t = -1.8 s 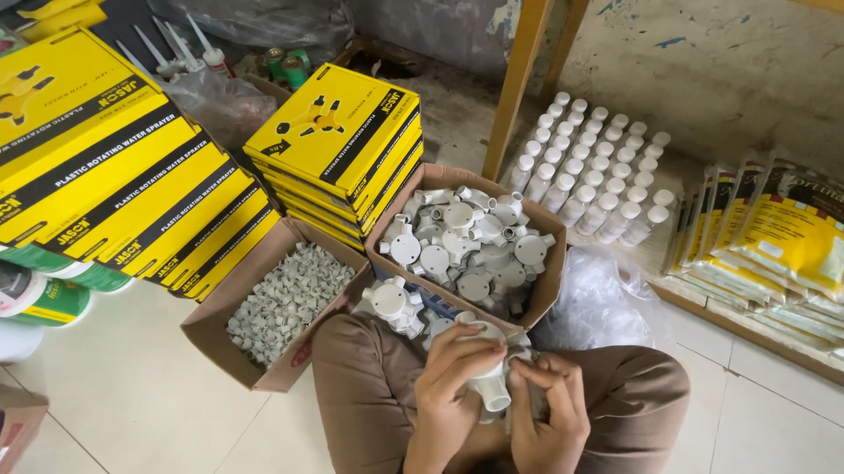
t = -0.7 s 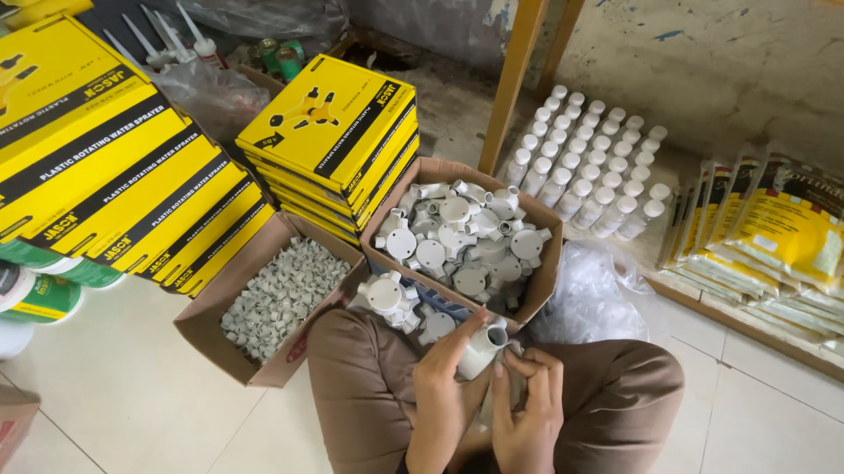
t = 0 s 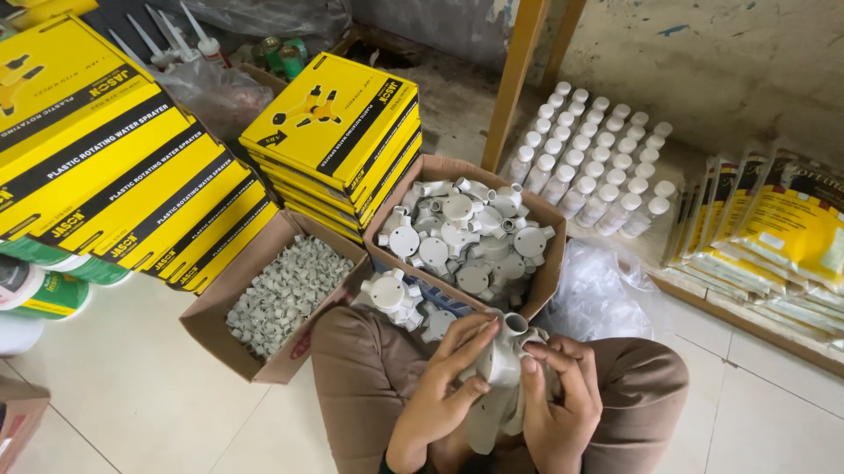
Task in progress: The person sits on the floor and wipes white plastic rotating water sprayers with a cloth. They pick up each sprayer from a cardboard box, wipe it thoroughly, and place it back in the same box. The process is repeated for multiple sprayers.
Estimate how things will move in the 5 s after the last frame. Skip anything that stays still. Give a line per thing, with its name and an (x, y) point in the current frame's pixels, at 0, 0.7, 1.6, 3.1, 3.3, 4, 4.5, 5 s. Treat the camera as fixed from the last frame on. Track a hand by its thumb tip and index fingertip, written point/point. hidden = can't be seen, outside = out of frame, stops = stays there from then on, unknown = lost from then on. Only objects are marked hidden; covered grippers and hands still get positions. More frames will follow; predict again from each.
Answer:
white plastic three-way round fitting: (501, 355) (470, 357) (461, 366) (456, 360) (444, 352) (469, 363) (456, 350) (446, 345)
grey-beige wiping cloth: (498, 408) (496, 359) (501, 392) (492, 343) (482, 368) (504, 381) (486, 367) (474, 384)
left hand: (484, 380)/(496, 327) (448, 328)/(474, 333) (435, 337)/(461, 331) (424, 335)/(450, 329) (408, 330)/(436, 328) (450, 340)/(470, 336) (422, 332)/(442, 324) (427, 332)/(398, 315)
right hand: (526, 360)/(528, 347) (490, 373)/(482, 365) (481, 375)/(481, 373) (482, 382)/(473, 382) (467, 390)/(455, 392) (489, 363)/(484, 348) (467, 386)/(466, 381) (472, 384)/(459, 380)

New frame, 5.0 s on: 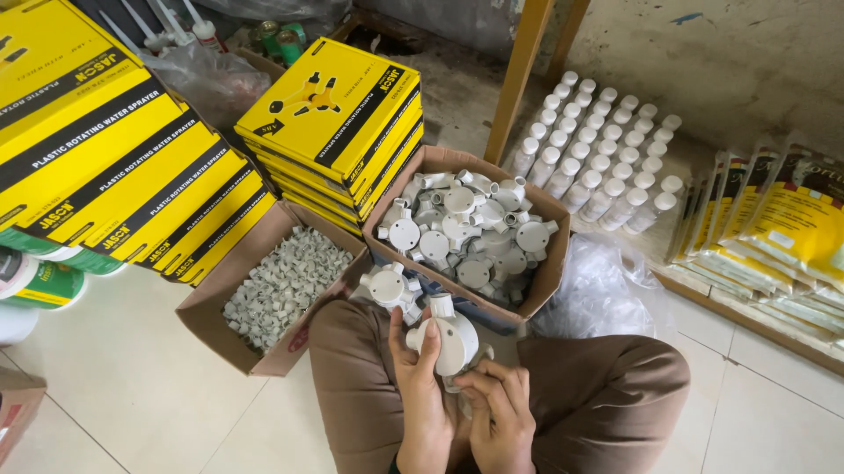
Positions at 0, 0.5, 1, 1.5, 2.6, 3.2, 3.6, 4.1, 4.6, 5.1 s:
white plastic three-way round fitting: (448, 341) (445, 331) (467, 353) (451, 349) (456, 356) (453, 353) (448, 360) (458, 352) (443, 353) (458, 362)
grey-beige wiping cloth: (476, 382) (490, 389) (507, 358) (484, 350) (477, 368) (477, 399) (494, 370) (475, 377) (485, 391) (481, 389)
left hand: (429, 329)/(399, 309) (421, 330)/(384, 302) (439, 373)/(471, 322) (414, 367)/(436, 297) (415, 349)/(457, 304) (407, 344)/(445, 298) (406, 354)/(438, 302) (426, 336)/(462, 299) (401, 339)/(439, 295) (426, 355)/(461, 309)
right hand: (474, 382)/(461, 377) (511, 382)/(501, 378) (505, 341)/(503, 327) (462, 380)/(460, 378) (464, 371)/(460, 364) (456, 384)/(457, 376) (479, 351)/(482, 343) (454, 374)/(459, 362) (470, 374)/(473, 369) (463, 358)/(468, 349)

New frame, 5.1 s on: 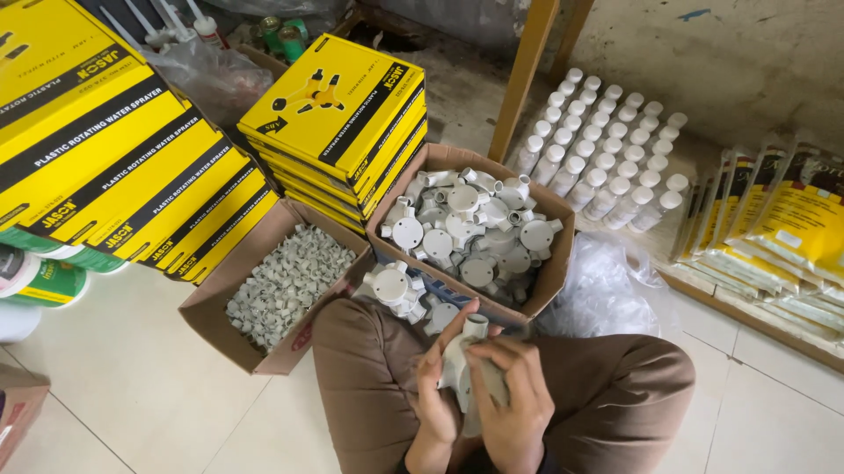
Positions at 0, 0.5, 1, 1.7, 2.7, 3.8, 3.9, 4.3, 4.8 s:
white plastic three-way round fitting: (464, 361) (458, 351) (465, 360) (467, 365) (472, 373) (489, 377) (485, 374) (480, 379) (480, 345)
grey-beige wiping cloth: (488, 388) (485, 400) (510, 372) (509, 372) (504, 364) (516, 362) (518, 354) (512, 369) (525, 379)
left hand: (432, 353)/(467, 306) (415, 340)/(453, 295) (429, 353)/(461, 302) (433, 360)/(467, 306) (449, 333)/(489, 327) (469, 333)/(508, 339) (464, 334)/(501, 338) (458, 330)/(486, 352) (471, 331)/(473, 304)
right hand: (470, 357)/(475, 347) (469, 384)/(473, 378) (499, 349)/(501, 344) (491, 350)/(494, 345) (489, 374)/(480, 376) (507, 384)/(488, 382) (509, 374)/(495, 378) (509, 381)/(490, 382) (528, 359)/(526, 359)

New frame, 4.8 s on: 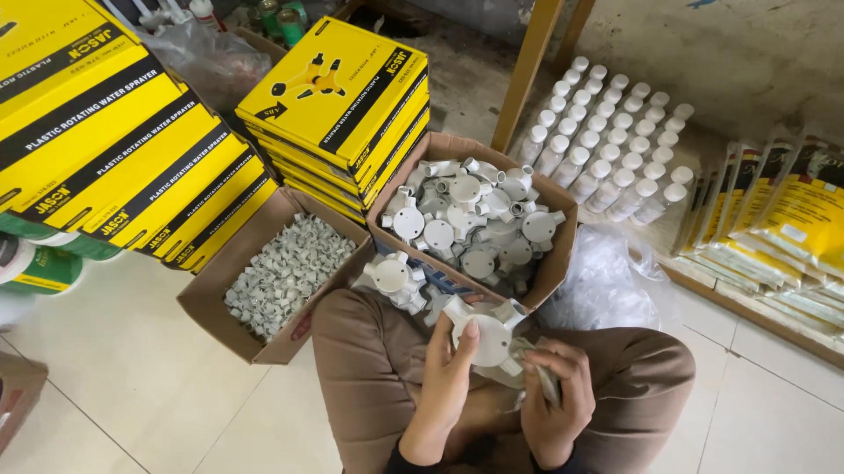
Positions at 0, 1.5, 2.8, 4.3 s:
white plastic three-way round fitting: (484, 338) (495, 340) (484, 375) (457, 324)
grey-beige wiping cloth: (529, 373) (514, 367) (493, 405) (482, 373)
left hand: (475, 324)/(476, 296) (470, 337)/(488, 312) (501, 378)/(495, 348) (431, 325)/(447, 294)
right hand: (532, 353)/(531, 352) (502, 333)/(504, 325) (538, 346)/(519, 332) (479, 358)/(476, 354)

